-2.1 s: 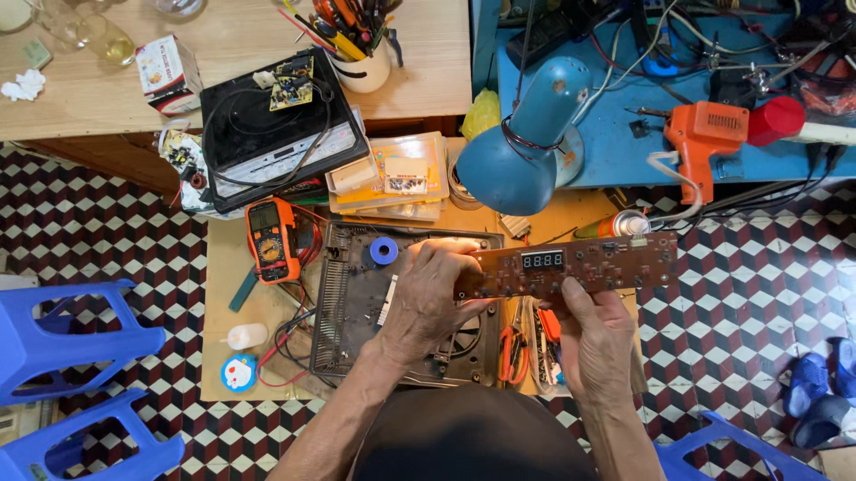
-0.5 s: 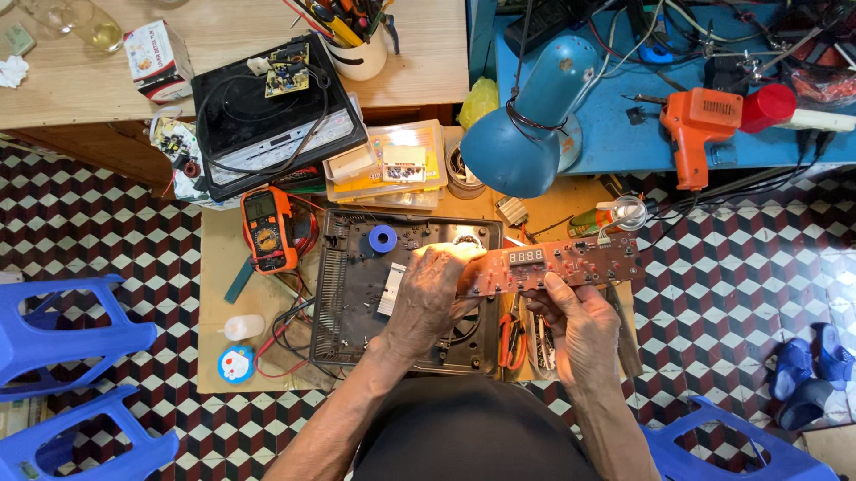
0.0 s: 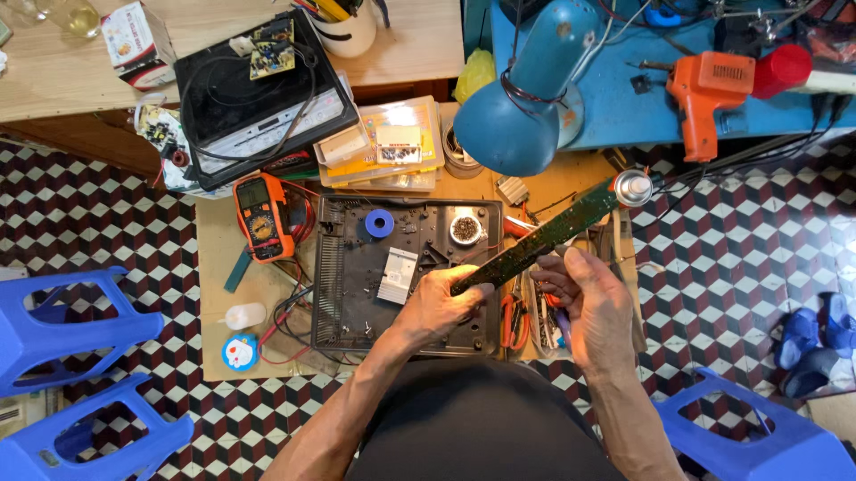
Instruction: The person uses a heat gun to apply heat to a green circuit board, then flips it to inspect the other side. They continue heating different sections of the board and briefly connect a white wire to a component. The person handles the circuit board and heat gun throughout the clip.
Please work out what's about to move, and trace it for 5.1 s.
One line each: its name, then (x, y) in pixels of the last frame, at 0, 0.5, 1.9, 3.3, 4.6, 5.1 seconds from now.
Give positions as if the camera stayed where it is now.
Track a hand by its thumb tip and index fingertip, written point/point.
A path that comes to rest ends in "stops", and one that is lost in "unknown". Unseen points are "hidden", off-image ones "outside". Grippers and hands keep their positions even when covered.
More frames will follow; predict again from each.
long green circuit board with brown display side: (542, 240) (525, 261) (425, 312) (281, 315) (404, 314) (441, 280)
left hand: (485, 288)/(491, 277) (494, 299)/(497, 303) (413, 231)/(418, 251) (279, 323)/(280, 312) (401, 315)/(405, 307) (435, 284)/(432, 278)
right hand: (575, 257)/(558, 253) (538, 277)/(528, 271) (442, 333)/(444, 319) (509, 284)/(506, 291) (523, 272)/(520, 264) (533, 268)/(530, 264)

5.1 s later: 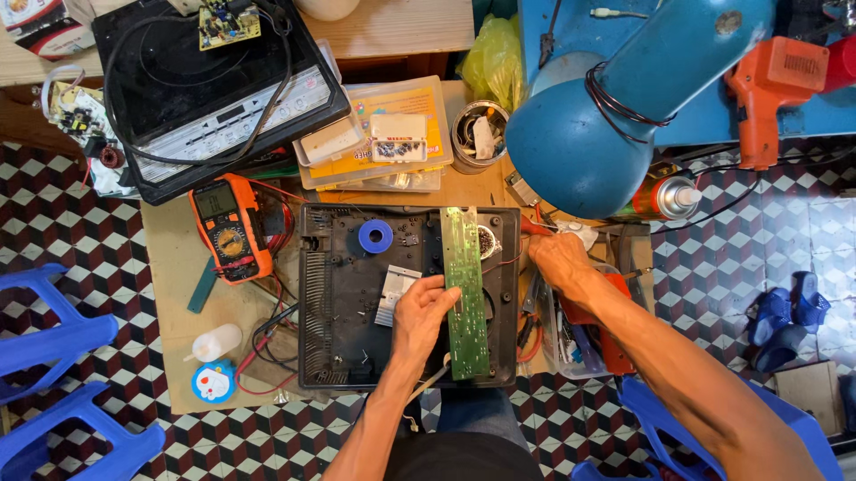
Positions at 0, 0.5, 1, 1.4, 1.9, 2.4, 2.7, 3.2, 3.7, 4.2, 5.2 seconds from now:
long green circuit board with brown display side: (464, 293) (478, 279) (477, 277) (510, 297) (510, 297) (510, 297) (510, 297) (497, 285) (488, 272) (448, 293) (465, 277)
orange soldering heat gun with blue label: (602, 298) (602, 298) (602, 298) (602, 298) (605, 288) (622, 316) (693, 341) (629, 289) (628, 285) (576, 270) (579, 277)
short looped white wire: hidden (549, 257) (570, 325) (529, 359) (391, 273) (353, 269) (362, 264) (442, 245) (466, 222) (404, 252) (440, 241)
left hand: (455, 293)/(447, 282) (466, 273)/(463, 264) (461, 270)/(451, 261) (518, 374)/(525, 357) (413, 281)/(433, 275) (404, 280)/(407, 268) (414, 278)/(420, 269) (480, 277)/(478, 278) (477, 255)/(475, 253) (432, 283)/(438, 282) (460, 278)/(456, 274)
right hand: (548, 255)/(545, 251) (566, 269)/(577, 268) (599, 341)/(600, 334) (548, 369)/(549, 362) (609, 332)/(645, 306) (620, 349)/(650, 332) (639, 347)/(635, 330) (595, 321)/(587, 316) (591, 312)/(582, 309) (542, 299)/(539, 306) (540, 295)/(538, 296)

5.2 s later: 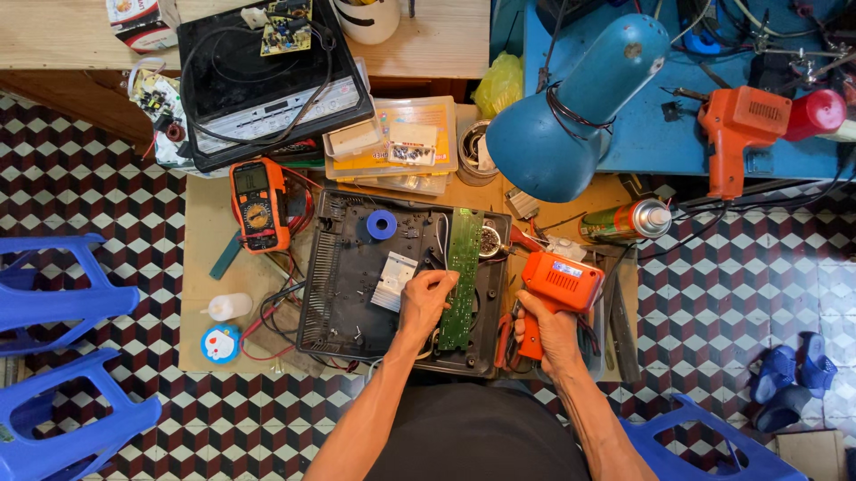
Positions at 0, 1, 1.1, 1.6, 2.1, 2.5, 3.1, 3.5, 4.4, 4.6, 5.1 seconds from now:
orange soldering heat gun with blue label: (560, 285) (560, 282) (561, 283) (557, 300) (539, 293) (536, 292) (531, 290) (531, 290) (531, 290) (531, 291) (544, 293)
short looped white wire: (441, 242) (426, 233) (410, 233) (401, 269) (415, 269) (417, 269) (418, 269) (423, 268) (439, 264) stops
left hand: (454, 275)/(452, 275) (431, 269)/(442, 264) (426, 265)/(438, 253) (440, 267)/(439, 262) (446, 264)/(445, 259) (447, 265)/(447, 261) (447, 265)/(448, 261) (448, 265)/(448, 260) (455, 266)/(454, 257) stops
right hand: (523, 295)/(522, 297) (522, 295)/(523, 295) (524, 296)/(522, 297) (518, 322)/(516, 324) (508, 316)/(510, 313) (507, 317)/(508, 317) (502, 313)/(508, 315) (503, 313)/(507, 316) (501, 315)/(508, 312) (502, 315)/(507, 315) (510, 314)/(512, 313)

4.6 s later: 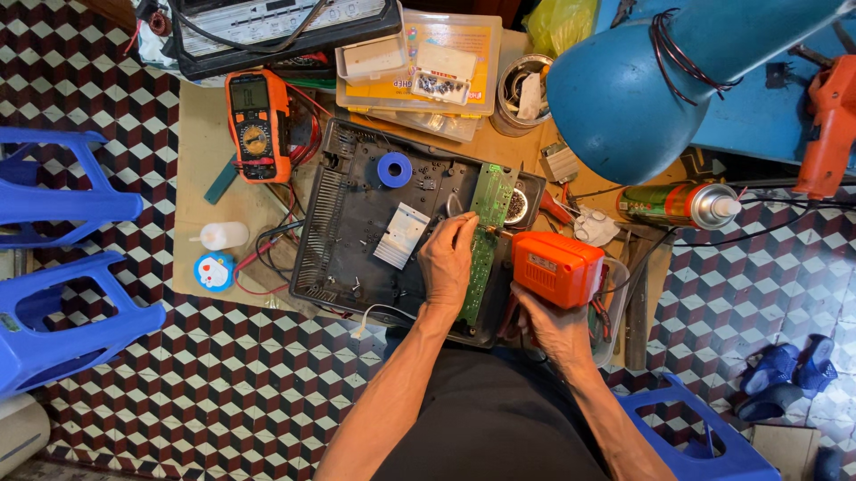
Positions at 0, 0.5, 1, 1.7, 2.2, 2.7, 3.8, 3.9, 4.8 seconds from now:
orange soldering heat gun with blue label: (556, 270) (570, 275) (585, 269) (589, 262) (592, 262) (563, 270) (557, 266) stops
short looped white wire: (455, 208) (457, 214) (459, 218) (459, 209) (426, 222) (430, 227) (433, 225) (433, 225) (453, 217)
right hand: (517, 290)/(522, 288) (527, 290)/(528, 287) (539, 283)/(540, 282) (544, 275)/(547, 275) (546, 275)/(547, 274) (522, 289)/(525, 284) stops

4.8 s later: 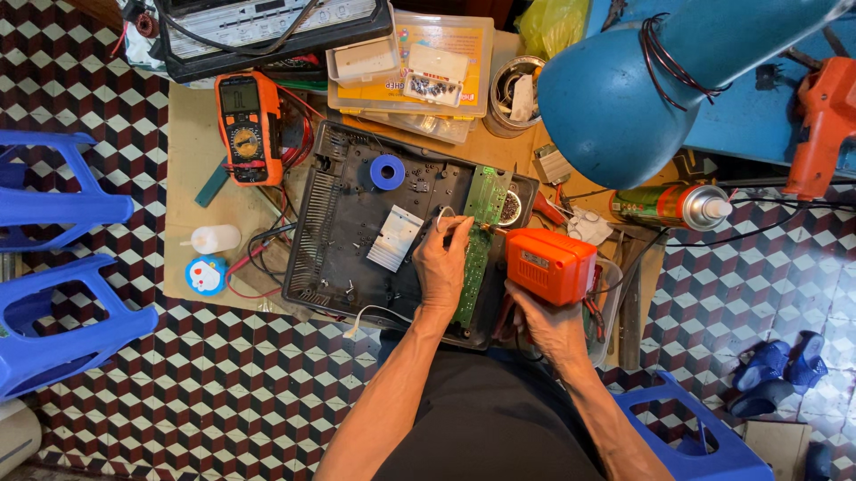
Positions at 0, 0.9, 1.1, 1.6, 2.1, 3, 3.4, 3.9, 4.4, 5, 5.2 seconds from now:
orange soldering heat gun with blue label: (550, 266) (585, 262) (581, 263) (583, 263) (583, 264) (566, 273) (560, 274) (556, 271) (551, 269) stops
short looped white wire: (447, 218) (448, 225) (458, 220) (455, 227) (446, 219) (402, 234) (411, 233) (416, 230) stops
left hand: (469, 225)/(465, 222) (469, 225)/(467, 217) (472, 224)/(468, 217) (472, 223)/(470, 223) (469, 226)/(470, 209) (441, 224)/(440, 214) (447, 230)/(446, 218) (449, 226)/(451, 220) stops
right hand: (510, 288)/(517, 287) (540, 279)/(544, 278) (539, 281)/(544, 280) (539, 280)/(541, 281) (540, 278)/(540, 279) (519, 292)/(522, 288) (517, 298)/(521, 289) (516, 299)/(526, 285) (510, 293)/(517, 285) stops

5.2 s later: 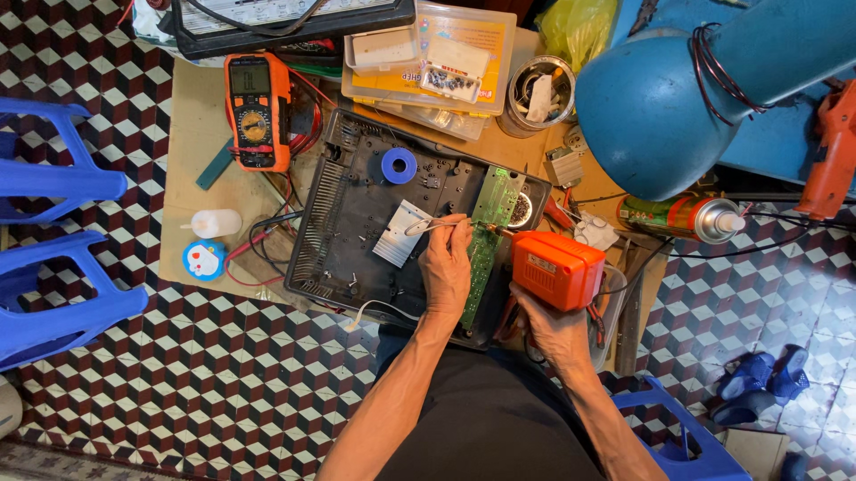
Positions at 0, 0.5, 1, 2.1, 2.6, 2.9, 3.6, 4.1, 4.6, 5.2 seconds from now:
orange soldering heat gun with blue label: (556, 271) (556, 270) (557, 269) (603, 280) (596, 269) (597, 270) (602, 283) (569, 278) (558, 275) (558, 273)
short looped white wire: (429, 226) (431, 225) (435, 220) (450, 221) (453, 221) (450, 220) (455, 224) (432, 233) stops
left hand: (463, 224)/(466, 219) (465, 224)/(466, 219) (467, 224)/(466, 220) (475, 226)/(473, 218) (477, 223)/(474, 214) (478, 223)/(477, 210) (476, 221)/(476, 203) (467, 227)/(467, 224) stops
right hand: (516, 292)/(522, 284) (516, 293)/(521, 284) (516, 292)/(522, 285) (552, 289)/(556, 283) (550, 283)/(555, 291) (550, 283)/(555, 288) (550, 294)/(552, 291) (527, 301)/(531, 298) (516, 295)/(523, 295) (516, 294)/(523, 291)

